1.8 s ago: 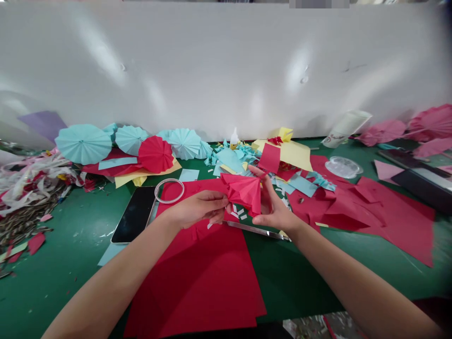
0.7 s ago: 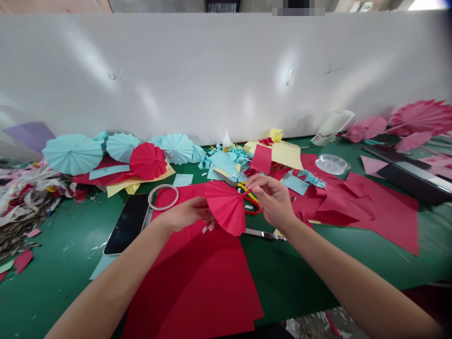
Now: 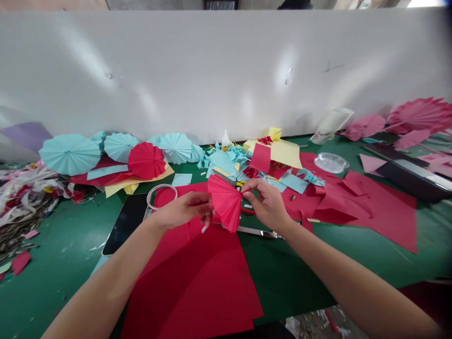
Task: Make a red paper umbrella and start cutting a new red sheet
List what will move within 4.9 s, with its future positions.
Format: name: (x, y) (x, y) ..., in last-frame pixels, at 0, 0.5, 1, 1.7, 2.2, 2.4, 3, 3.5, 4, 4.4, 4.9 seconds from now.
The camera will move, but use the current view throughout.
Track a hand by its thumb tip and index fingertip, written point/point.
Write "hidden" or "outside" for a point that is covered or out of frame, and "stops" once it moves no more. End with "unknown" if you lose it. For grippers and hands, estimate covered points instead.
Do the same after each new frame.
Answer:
red paper umbrella: (225, 202) (204, 186) (199, 181) (188, 184) (197, 187) (199, 190) (202, 193) (201, 190) (202, 189) (202, 189) (200, 184)
red and yellow handled scissors: (244, 196) (241, 194) (242, 190) (247, 186) (245, 192) (246, 194) (245, 194) (251, 184) (250, 183) (249, 188) (246, 189)
left hand: (217, 207)/(213, 216) (198, 197)/(197, 199) (193, 190)/(192, 199) (183, 196)/(186, 187) (183, 198)/(191, 191) (187, 198)/(198, 194) (184, 202)/(188, 208) (187, 200)/(193, 204) (193, 199)/(201, 194) (193, 200)/(199, 196) (197, 195)/(198, 187)
right hand: (245, 190)/(244, 194) (245, 189)/(249, 192) (246, 197)/(250, 196) (238, 200)/(243, 187) (235, 205)/(242, 179) (235, 206)/(240, 181) (236, 204)/(240, 194) (241, 189)/(251, 198) (245, 193)/(257, 185) (247, 195)/(255, 188) (246, 191)/(250, 185)

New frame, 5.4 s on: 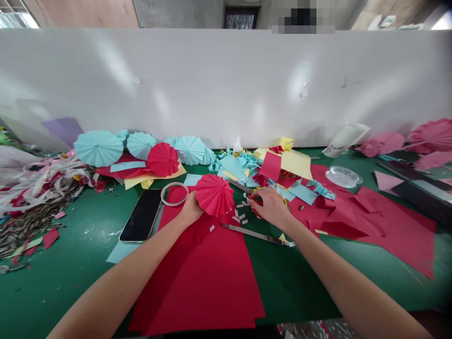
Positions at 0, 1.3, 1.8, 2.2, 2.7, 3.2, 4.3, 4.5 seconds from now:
red paper umbrella: (215, 195) (212, 210) (209, 213) (204, 192) (194, 185) stops
white tape roll: (174, 194) (174, 194) (174, 194) (174, 194) (174, 194) (174, 194) (161, 189) (158, 185)
left hand: (213, 197)/(215, 192) (195, 208)/(205, 199) (201, 196)/(202, 192) (200, 202)/(199, 202) (190, 206)/(191, 204) (196, 221)/(199, 224) (164, 199)/(167, 198) (164, 199)/(169, 197)
right hand: (250, 199)/(252, 198) (247, 201)/(246, 198) (241, 206)/(239, 203) (241, 207)/(239, 206) (240, 209)/(238, 207) (234, 216)/(230, 215) (218, 241)/(213, 246) (218, 239)/(209, 229)

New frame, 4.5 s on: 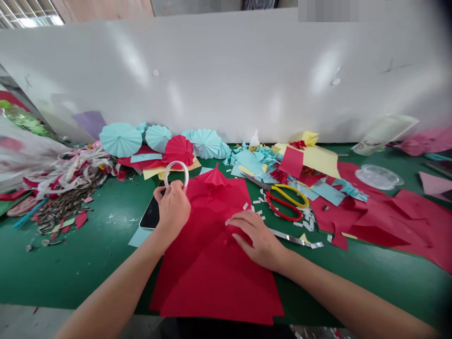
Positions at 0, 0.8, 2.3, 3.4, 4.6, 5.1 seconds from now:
white tape roll: (177, 176) (232, 221) (226, 219) (225, 219) (213, 215) (198, 229)
long metal blade: (288, 237) (283, 236) (285, 233) (277, 233) (271, 231) (262, 219)
left hand: (182, 191)/(186, 188) (237, 242)/(244, 233) (234, 240)/(240, 232) (234, 237)/(237, 237) (224, 230)/(220, 236) (227, 236)/(225, 227)
right hand: (236, 233)/(227, 223) (244, 238)/(241, 229) (245, 230)/(240, 229) (243, 230)/(240, 226) (250, 224)/(244, 209) (255, 214)/(247, 204)

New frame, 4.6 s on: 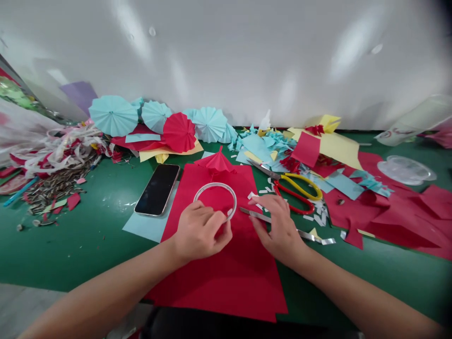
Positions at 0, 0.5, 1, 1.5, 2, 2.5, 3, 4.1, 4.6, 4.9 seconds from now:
white tape roll: (215, 203) (197, 218) stops
long metal blade: (284, 226) (271, 210) (273, 203) stops
small piece of white tape: (252, 196) (253, 189) (238, 204) (239, 209) (245, 218) (241, 237) (241, 236) (241, 237) (246, 239) (246, 226)
left hand: (226, 221)/(222, 228) (229, 227)/(227, 216) (223, 225)/(233, 222) (232, 230)/(238, 228) (237, 228)/(243, 231) (234, 232)/(242, 225) (237, 234)/(241, 223) (238, 239)/(241, 231) (243, 237)/(228, 231) (240, 227)/(225, 219)
right hand: (256, 215)/(252, 198) (262, 205)/(253, 193) (252, 226)/(239, 204) (251, 229)/(238, 210) (253, 221)/(246, 218) (249, 233)/(246, 220) (249, 233)/(246, 215) (247, 237)/(243, 224) (246, 240)/(245, 232) (254, 218)/(253, 213)

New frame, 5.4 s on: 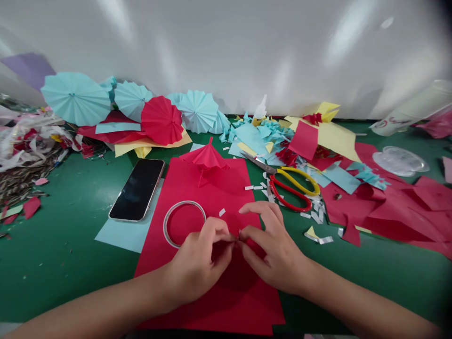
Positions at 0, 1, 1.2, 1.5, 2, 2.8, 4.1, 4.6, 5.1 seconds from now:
small piece of white tape: (237, 242) (238, 240) (237, 242) (238, 240) (239, 233) (234, 229) (225, 221) (224, 216) (225, 215)
left hand: (227, 246)/(228, 238) (227, 251)/(238, 249) (225, 249)/(236, 248) (227, 252)/(238, 252) (225, 238)/(226, 233) (226, 233)/(222, 228) (215, 225)/(214, 220) (216, 225)/(218, 219) (220, 230)/(222, 222)
right hand: (246, 240)/(242, 243) (247, 248)/(244, 253) (246, 248)/(243, 251) (246, 245)/(241, 252) (257, 234)/(261, 246) (253, 229)/(241, 202) (265, 220)/(252, 194) (269, 221)/(254, 191) (278, 293)/(240, 203)

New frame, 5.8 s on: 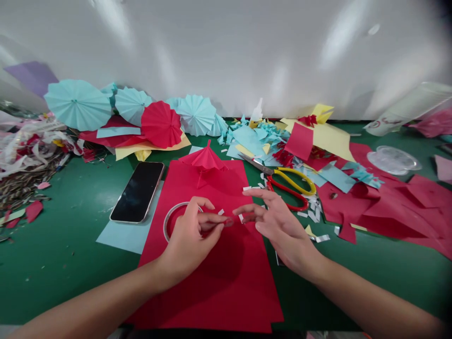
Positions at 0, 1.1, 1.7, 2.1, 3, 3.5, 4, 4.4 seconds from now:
white tape roll: (184, 225) (184, 225) (184, 225) (183, 223) (215, 212) (216, 210) stops
small piece of white tape: (230, 222) (234, 238) (244, 221) stops
left hand: (222, 224)/(213, 212) (228, 235)/(222, 220) (231, 240)/(236, 236) (217, 228)/(213, 226) (220, 235)/(229, 222) (217, 228)/(227, 218) (219, 231)/(228, 216) (220, 228)/(226, 227)
right hand: (256, 217)/(251, 193) (248, 217)/(250, 223) (257, 209)/(251, 215) (254, 208)/(250, 212) (249, 235)/(232, 208) (249, 240)/(226, 222) (248, 239)/(233, 224) (252, 236)/(241, 230)

